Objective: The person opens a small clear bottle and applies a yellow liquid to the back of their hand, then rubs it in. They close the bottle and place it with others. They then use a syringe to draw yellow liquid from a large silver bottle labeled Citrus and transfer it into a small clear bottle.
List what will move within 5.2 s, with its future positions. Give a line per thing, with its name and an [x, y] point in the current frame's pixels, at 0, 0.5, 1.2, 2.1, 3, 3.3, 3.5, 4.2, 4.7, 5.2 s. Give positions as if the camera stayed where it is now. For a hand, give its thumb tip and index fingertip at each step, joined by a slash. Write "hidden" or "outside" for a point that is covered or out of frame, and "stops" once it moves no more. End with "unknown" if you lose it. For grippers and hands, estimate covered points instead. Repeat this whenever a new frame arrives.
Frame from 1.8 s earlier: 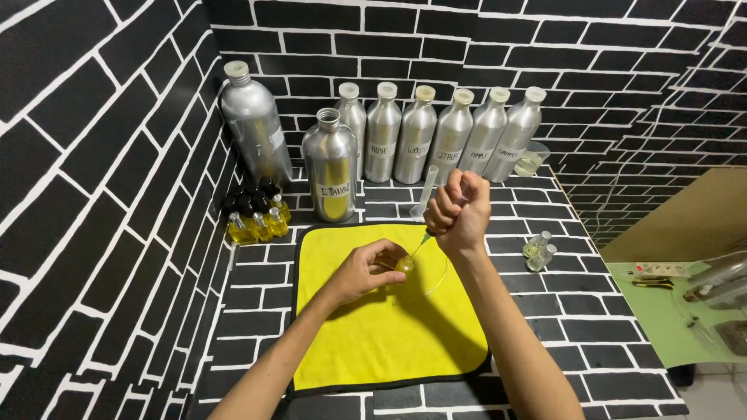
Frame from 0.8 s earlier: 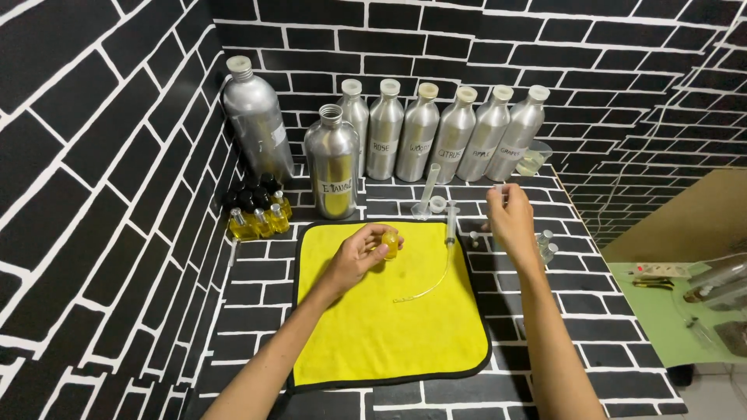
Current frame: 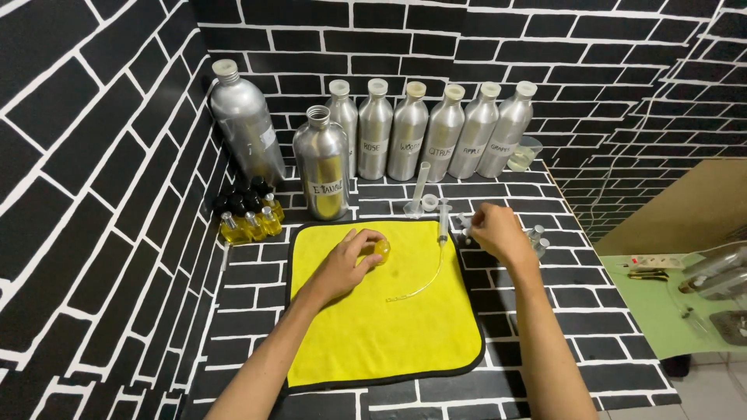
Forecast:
small glass bottle of yellow liquid: [381, 249] [379, 249] [377, 249] [384, 251] [384, 244] [385, 243] [385, 244] [389, 259] stops
syringe with green needle: [468, 222] [463, 221] [478, 238] [478, 238] [478, 238] [478, 238] [478, 238] [478, 238] [478, 238] hidden
small clear roller-ball plug: hidden hidden [410, 231] [397, 245] hidden hidden hidden [396, 252] [391, 256] [391, 256]
translucent white plastic stopper: [430, 203] [430, 203] [430, 203] [430, 203] [430, 203] [430, 203] [430, 203] [431, 202] [429, 202] [441, 193]
left hand: [379, 258]/[381, 242] [383, 263]/[380, 243] [388, 259]/[386, 239] [391, 260]/[390, 244] [395, 253]/[383, 237] [395, 255]/[385, 237] [392, 254]/[386, 235] [397, 271]/[390, 253] [377, 246]/[366, 217] [342, 216]/[335, 178]
right hand: [471, 231]/[473, 226] [469, 247]/[467, 241] [411, 235]/[409, 223] [401, 245]/[405, 244] [396, 224]/[360, 252] [401, 225]/[368, 245] [395, 225]/[369, 245] [429, 208]/[430, 200] [430, 213]/[429, 211] [439, 195]/[443, 196]

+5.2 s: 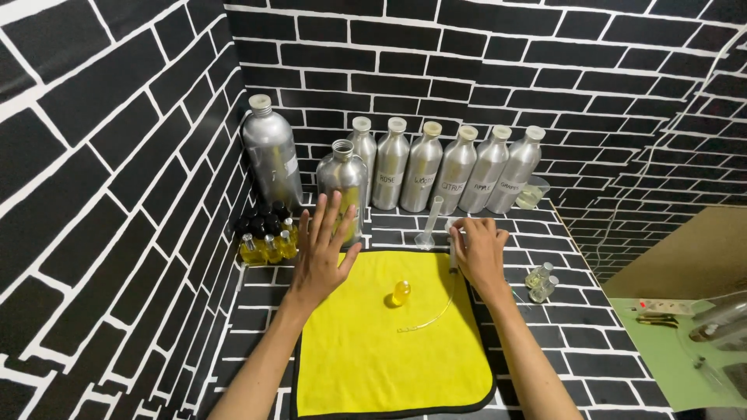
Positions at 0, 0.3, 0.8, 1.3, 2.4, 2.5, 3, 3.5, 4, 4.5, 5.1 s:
translucent white plastic stopper: [454, 226] [462, 207] [393, 163] [340, 137] [342, 141] stops
left hand: [359, 243]/[356, 208] [358, 244]/[355, 205] [357, 248]/[354, 206] [352, 243]/[351, 205] [343, 247]/[348, 208] stops
right hand: [451, 229]/[455, 229] [467, 212]/[468, 214] [390, 167]/[392, 165] [343, 140]/[343, 138] [337, 144]/[336, 134] [336, 145]/[333, 133] [334, 147]/[336, 134] [335, 151]/[346, 137] [335, 145]/[341, 133] [346, 135]/[338, 119] [334, 144]/[337, 131]

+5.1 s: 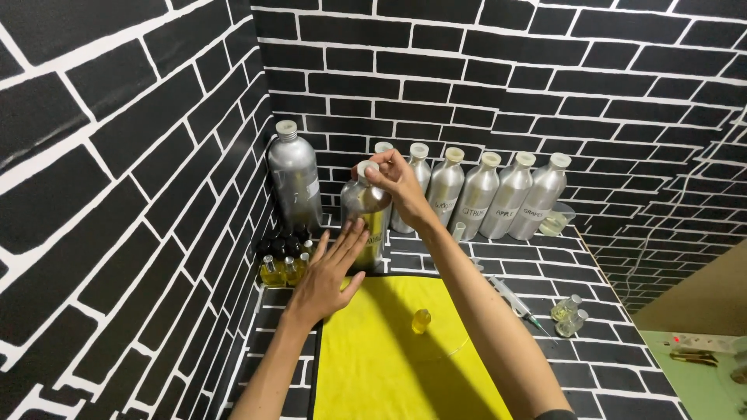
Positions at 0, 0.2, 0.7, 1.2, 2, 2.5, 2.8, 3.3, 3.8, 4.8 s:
silver bottle labeled Ethanol: [366, 219] [365, 219] [365, 218] [366, 218] [368, 221] [349, 201] stops
translucent white plastic stopper: [368, 169] [365, 168] [365, 169] [368, 168] [368, 168] [348, 153] stops
left hand: [365, 271]/[372, 232] [365, 272]/[372, 231] [364, 275]/[372, 231] [360, 267]/[369, 232] [351, 260]/[363, 240] [358, 270]/[364, 242] [373, 284]/[382, 275] [415, 323]/[415, 306] [428, 328]/[423, 310] [420, 329]/[417, 314]
right hand: [358, 170]/[361, 157] [365, 166]/[355, 155] [363, 166]/[354, 157] [370, 183]/[377, 165] [375, 260]/[385, 243] [359, 243]/[364, 243] [376, 252]/[375, 250] [472, 309]/[467, 306] [477, 295]/[477, 281] [527, 282]/[513, 278]

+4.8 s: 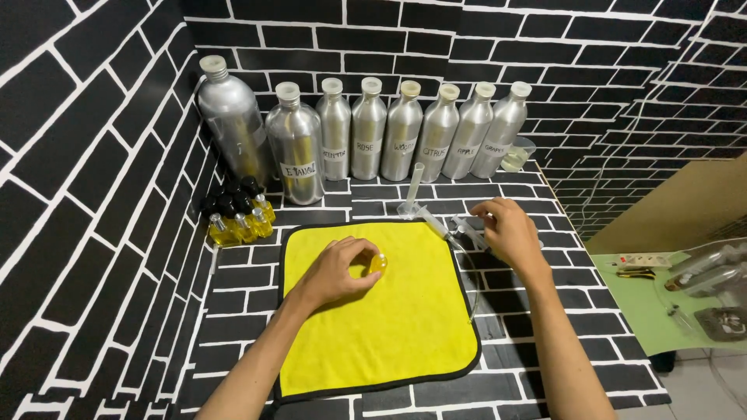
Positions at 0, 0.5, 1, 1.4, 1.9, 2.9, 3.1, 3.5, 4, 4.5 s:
small glass bottle of yellow liquid: [376, 265] [376, 262] [389, 250] [407, 234] [400, 246] [370, 280] [377, 264] [377, 268] [400, 242] [372, 281]
small clear roller-ball plug: [382, 258] [379, 249] [381, 237] [392, 239] [385, 252] [353, 287] [359, 268] [359, 271] [382, 243] [353, 283]
left hand: [382, 276]/[379, 261] [380, 268]/[375, 257] [393, 258]/[384, 244] [391, 258]/[381, 224] [376, 246]/[368, 246] [373, 252]/[365, 226] [387, 259]/[368, 220] [364, 271]/[365, 213] [377, 257]/[383, 214] [368, 250]/[374, 213]
right hand: [487, 221]/[474, 217] [441, 236]/[435, 233] [403, 261]/[395, 243] [423, 226]/[414, 218] [412, 239]/[409, 229] [375, 283]/[373, 263] [388, 272]/[390, 250] [382, 275]/[383, 256] [404, 250]/[408, 232] [375, 287]/[375, 268]

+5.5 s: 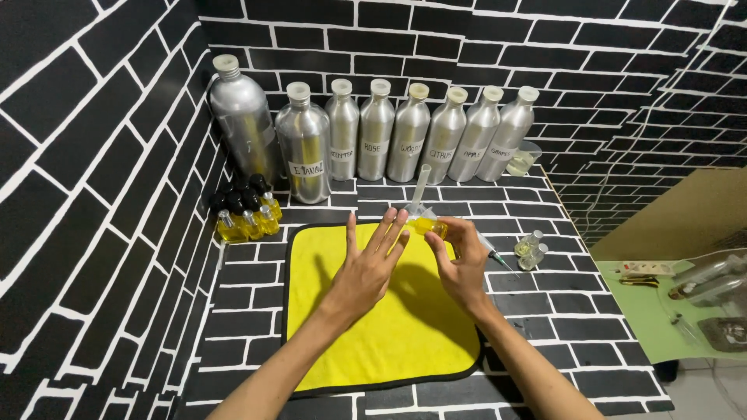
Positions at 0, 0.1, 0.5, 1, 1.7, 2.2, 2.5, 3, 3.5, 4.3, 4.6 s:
small glass bottle of yellow liquid: [427, 226] [425, 228] [395, 256] [383, 275] [401, 252] [387, 270] [397, 271] [415, 241] [395, 245] [378, 238] [379, 243]
small clear roller-ball plug: [409, 222] [406, 224] [376, 255] [363, 275] [384, 252] [370, 275] [383, 263] [401, 247] [383, 233] [386, 227] [397, 233]
small silver cap: [459, 235] [459, 235] [459, 235] [459, 235] [459, 235] [459, 235] [459, 235] [459, 235] [459, 235] [461, 235] [448, 224]
left hand: [383, 265]/[409, 233] [383, 265]/[408, 235] [382, 260]/[396, 227] [373, 250]/[376, 215] [377, 243]/[371, 204] [370, 242]/[360, 203] [363, 250]/[359, 211] [370, 248]/[368, 217] [393, 252]/[390, 236] [386, 244]/[377, 230] [386, 249]/[381, 233]
right hand: [431, 235]/[440, 219] [429, 238]/[439, 221] [398, 266]/[404, 247] [387, 283]/[387, 264] [403, 258]/[407, 241] [390, 275]/[390, 257] [393, 273]/[394, 262] [416, 241]/[422, 232] [404, 248]/[405, 239] [467, 240]/[457, 231] [448, 227]/[445, 217]

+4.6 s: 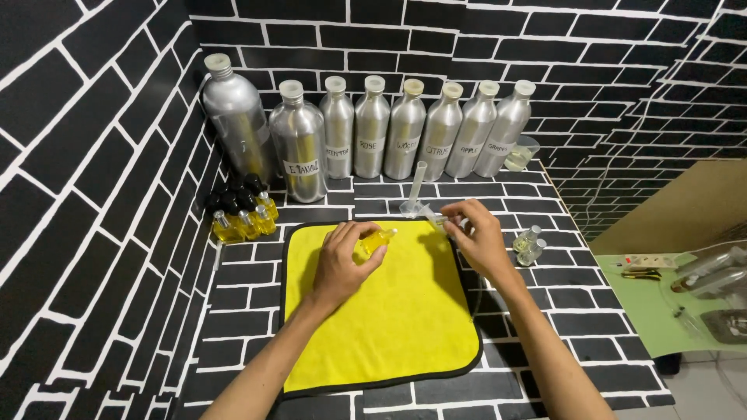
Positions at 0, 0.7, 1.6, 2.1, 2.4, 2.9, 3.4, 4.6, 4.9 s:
small glass bottle of yellow liquid: [376, 241] [383, 249] [385, 252] [389, 255] [392, 255] [378, 246] [375, 241] [374, 239] [382, 243]
small silver cap: [445, 222] [404, 243] [404, 246] [405, 251] [405, 250] [396, 240] [389, 228] [377, 222] [386, 231]
left hand: [383, 248]/[378, 232] [393, 259]/[391, 238] [395, 263]/[394, 242] [398, 267]/[398, 246] [397, 266]/[398, 248] [390, 257]/[385, 236] [386, 247]/[379, 230] [374, 235]/[376, 228] [391, 244]/[391, 236]
right hand: [446, 224]/[443, 214] [409, 246]/[406, 234] [411, 240]/[413, 255] [408, 247]/[415, 259] [408, 243]/[418, 261] [433, 234]/[428, 227] [435, 238]/[444, 234] [387, 262]/[377, 254] [400, 249]/[392, 236]

